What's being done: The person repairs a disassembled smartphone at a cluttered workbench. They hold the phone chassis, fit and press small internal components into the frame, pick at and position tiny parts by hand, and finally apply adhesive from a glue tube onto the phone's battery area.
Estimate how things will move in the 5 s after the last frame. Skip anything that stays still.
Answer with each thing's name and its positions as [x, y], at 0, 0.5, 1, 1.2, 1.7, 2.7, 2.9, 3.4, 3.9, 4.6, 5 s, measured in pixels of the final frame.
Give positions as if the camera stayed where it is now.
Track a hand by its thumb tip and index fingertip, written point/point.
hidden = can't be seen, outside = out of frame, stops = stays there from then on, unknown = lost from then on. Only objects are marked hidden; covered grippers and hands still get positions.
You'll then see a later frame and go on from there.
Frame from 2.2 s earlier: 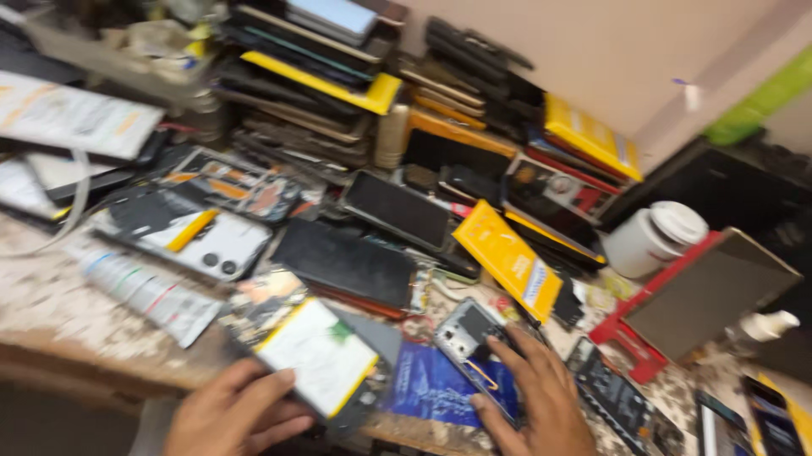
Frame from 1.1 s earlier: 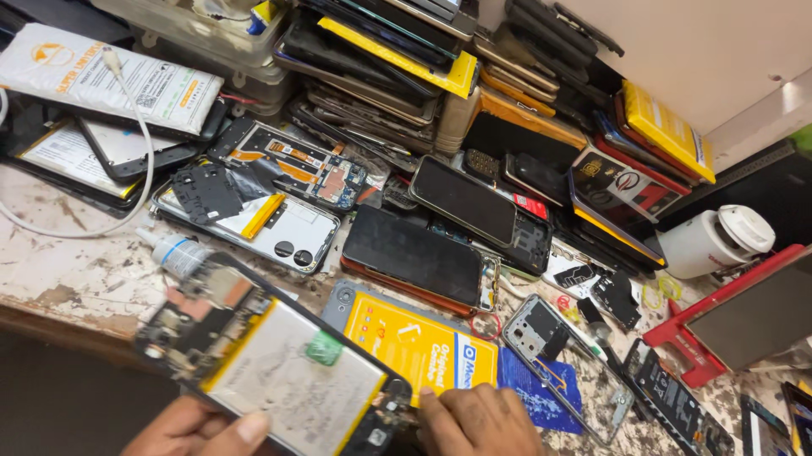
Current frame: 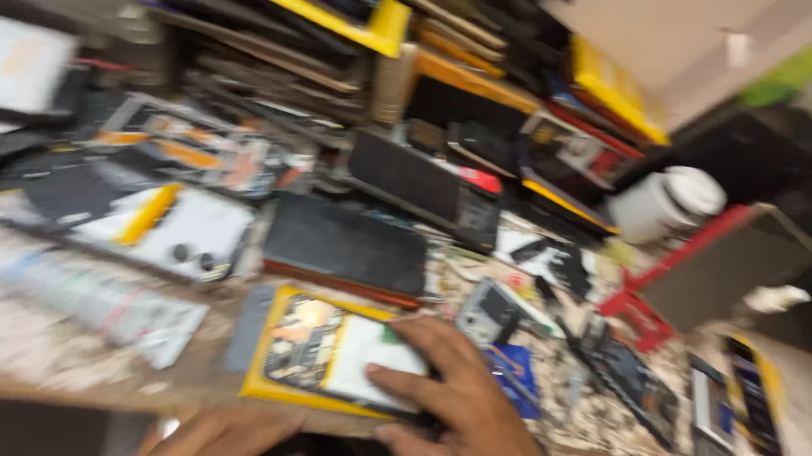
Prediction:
left hand: [283, 429]/[289, 377] [288, 410]/[288, 348] [288, 400]/[285, 342] [288, 401]/[285, 345] [336, 414]/[340, 354] [370, 424]/[378, 367] [369, 425]/[377, 370] [406, 418]/[404, 344] [431, 404]/[413, 334] [42, 326]/[31, 302] outside
right hand: [390, 432]/[380, 375] [330, 420]/[317, 368] [330, 395]/[320, 339] [323, 389]/[315, 321] [489, 387]/[479, 346] [467, 370]/[453, 339] [457, 378]/[442, 340] [465, 378]/[441, 339] [474, 386]/[452, 348] outside [374, 210]/[362, 191]

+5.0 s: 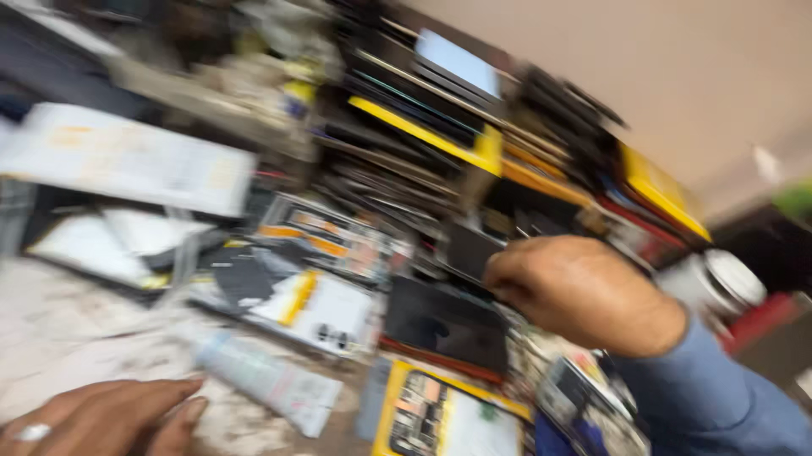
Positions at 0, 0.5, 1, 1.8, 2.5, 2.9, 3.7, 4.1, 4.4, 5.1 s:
T-7000 glue tube: [264, 379] [264, 379] outside outside [598, 434] [613, 440] [618, 442] [624, 447] [627, 451] [638, 447]
left hand: [207, 392]/[200, 373] [244, 409]/[282, 359] outside/[349, 419] outside/[428, 441] [454, 438]/[471, 387] [453, 441]/[470, 390] [453, 440]/[472, 387] [451, 441]/[469, 387] [450, 443]/[469, 391] [452, 440]/[475, 384]
right hand: [508, 311]/[495, 293] outside outside outside/[628, 433] [607, 431]/[613, 412] [622, 439]/[630, 422] [626, 441]/[635, 424] [634, 445]/[640, 429] [637, 451]/[643, 434] outside/[669, 446]

